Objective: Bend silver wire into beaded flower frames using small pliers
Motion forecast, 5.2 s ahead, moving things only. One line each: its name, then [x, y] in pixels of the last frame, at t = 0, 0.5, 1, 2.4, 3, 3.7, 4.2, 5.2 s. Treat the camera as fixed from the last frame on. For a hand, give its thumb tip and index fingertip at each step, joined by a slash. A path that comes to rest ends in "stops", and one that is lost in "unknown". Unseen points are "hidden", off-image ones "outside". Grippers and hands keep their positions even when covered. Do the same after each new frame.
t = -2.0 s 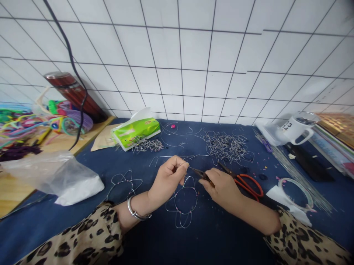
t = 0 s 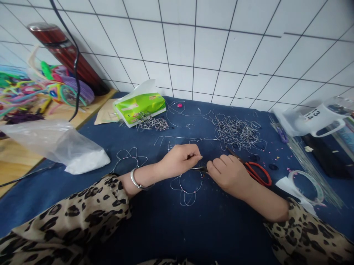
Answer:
small pliers: [202, 169] [202, 168] [202, 170] [202, 168] [208, 163] [209, 163] stops
short bent silver wire: [201, 160] [200, 160] [201, 161] [200, 161] [203, 149] [199, 150] [195, 155] [195, 154]
left hand: [200, 156]/[197, 162] [200, 155]/[196, 159] [199, 157]/[197, 162] [201, 157]/[197, 161] [202, 152]/[201, 152] [196, 150]/[202, 149] [192, 153]/[198, 147] [192, 154]/[200, 148]

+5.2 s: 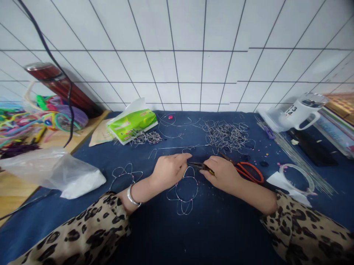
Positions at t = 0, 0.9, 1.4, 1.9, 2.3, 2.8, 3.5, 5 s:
small pliers: [202, 166] [202, 168] [204, 163] [203, 164] [201, 163] [202, 161] [204, 157] [213, 142]
short bent silver wire: [188, 161] [188, 162] [192, 157] [189, 157] [188, 158] [189, 157] [189, 153] [197, 135]
left hand: [184, 161]/[191, 155] [185, 162]/[192, 156] [191, 160]/[193, 159] [188, 154]/[188, 158] [188, 153]/[187, 159] [189, 154]/[188, 157] [184, 152]/[183, 154] [194, 133]/[193, 138]
right hand: [203, 171]/[207, 170] [202, 172]/[206, 171] [203, 168]/[209, 170] [203, 168]/[207, 167] [204, 168]/[207, 164] [206, 166]/[209, 164] [206, 163]/[210, 157] [222, 145]/[221, 137]

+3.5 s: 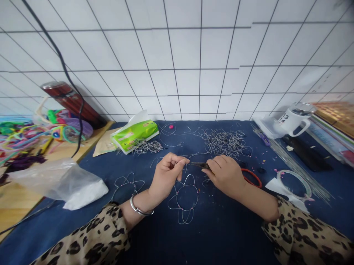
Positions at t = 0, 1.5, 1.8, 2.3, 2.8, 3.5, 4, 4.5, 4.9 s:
small pliers: [203, 165] [211, 151] [210, 151] [210, 152] [216, 148] [208, 162] [206, 166] stops
short bent silver wire: [189, 161] [196, 146] [196, 147] [195, 149] [200, 148] [198, 162] [197, 164] stops
left hand: [184, 160]/[183, 163] [193, 144]/[192, 148] [193, 145]/[192, 149] [195, 145]/[190, 151] [194, 142]/[193, 147] [198, 159]/[196, 160] [196, 162]/[195, 163] stops
right hand: [205, 171]/[209, 165] [219, 154]/[217, 147] [218, 155]/[218, 147] [215, 156]/[216, 151] [220, 152]/[222, 149] [214, 164]/[214, 161] [212, 166]/[212, 165] [211, 168]/[214, 167] [211, 172]/[215, 170]

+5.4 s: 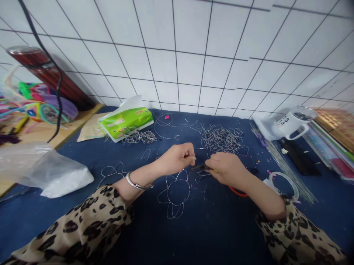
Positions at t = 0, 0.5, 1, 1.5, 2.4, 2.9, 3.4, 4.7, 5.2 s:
right hand: [207, 172]/[210, 171] [208, 165]/[209, 163] [209, 164]/[209, 162] [212, 164]/[209, 164] [209, 165]/[212, 166] [212, 163]/[212, 164] [211, 163]/[209, 158] [212, 164]/[208, 160] [207, 168]/[208, 167]

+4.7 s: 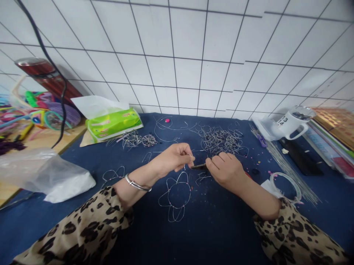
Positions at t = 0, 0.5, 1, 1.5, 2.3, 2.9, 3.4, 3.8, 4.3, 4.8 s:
short bent silver wire: [193, 163] [193, 162] [194, 164] [195, 164] [194, 162] [196, 156] [196, 154] [195, 155] [195, 153] [192, 152]
left hand: [196, 158]/[191, 159] [196, 158]/[191, 158] [195, 161]/[191, 161] [195, 160]/[192, 162] [193, 159]/[199, 159] [194, 155]/[193, 156] [194, 151]/[190, 155] [194, 153]/[189, 157] [194, 151]/[190, 155] [193, 149]/[191, 151]
right hand: [211, 165]/[207, 161] [207, 170]/[208, 169] [204, 173]/[207, 172] [204, 175]/[205, 173] [205, 176]/[207, 175] [207, 167]/[208, 165] [208, 166]/[206, 161] [208, 167]/[205, 161] [209, 166]/[207, 163] [210, 164]/[211, 165]

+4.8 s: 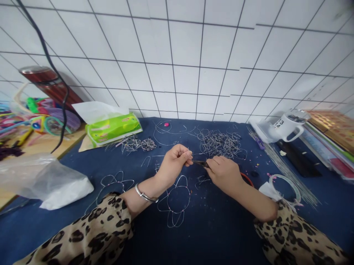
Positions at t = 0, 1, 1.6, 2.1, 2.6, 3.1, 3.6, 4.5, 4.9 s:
small pliers: [202, 163] [203, 170] [203, 165] [202, 165] [199, 170] [206, 164] [204, 168] [198, 172] [197, 172]
short bent silver wire: [191, 155] [191, 158] [192, 157] [189, 159] [191, 162] [191, 157] [192, 159] [194, 160] [195, 162]
left hand: [192, 152]/[190, 154] [191, 152]/[189, 155] [191, 151]/[190, 151] [189, 152]/[188, 155] [190, 157]/[189, 160] [187, 158]/[188, 159] [187, 158]/[189, 159] [192, 155]/[189, 158] [193, 157]/[191, 160]
right hand: [209, 167]/[210, 168] [199, 176]/[204, 180] [209, 167]/[208, 162] [208, 168]/[206, 162] [207, 170]/[204, 167] [204, 170]/[209, 172] [203, 173]/[209, 175] [205, 173]/[205, 172] [203, 174]/[204, 173]

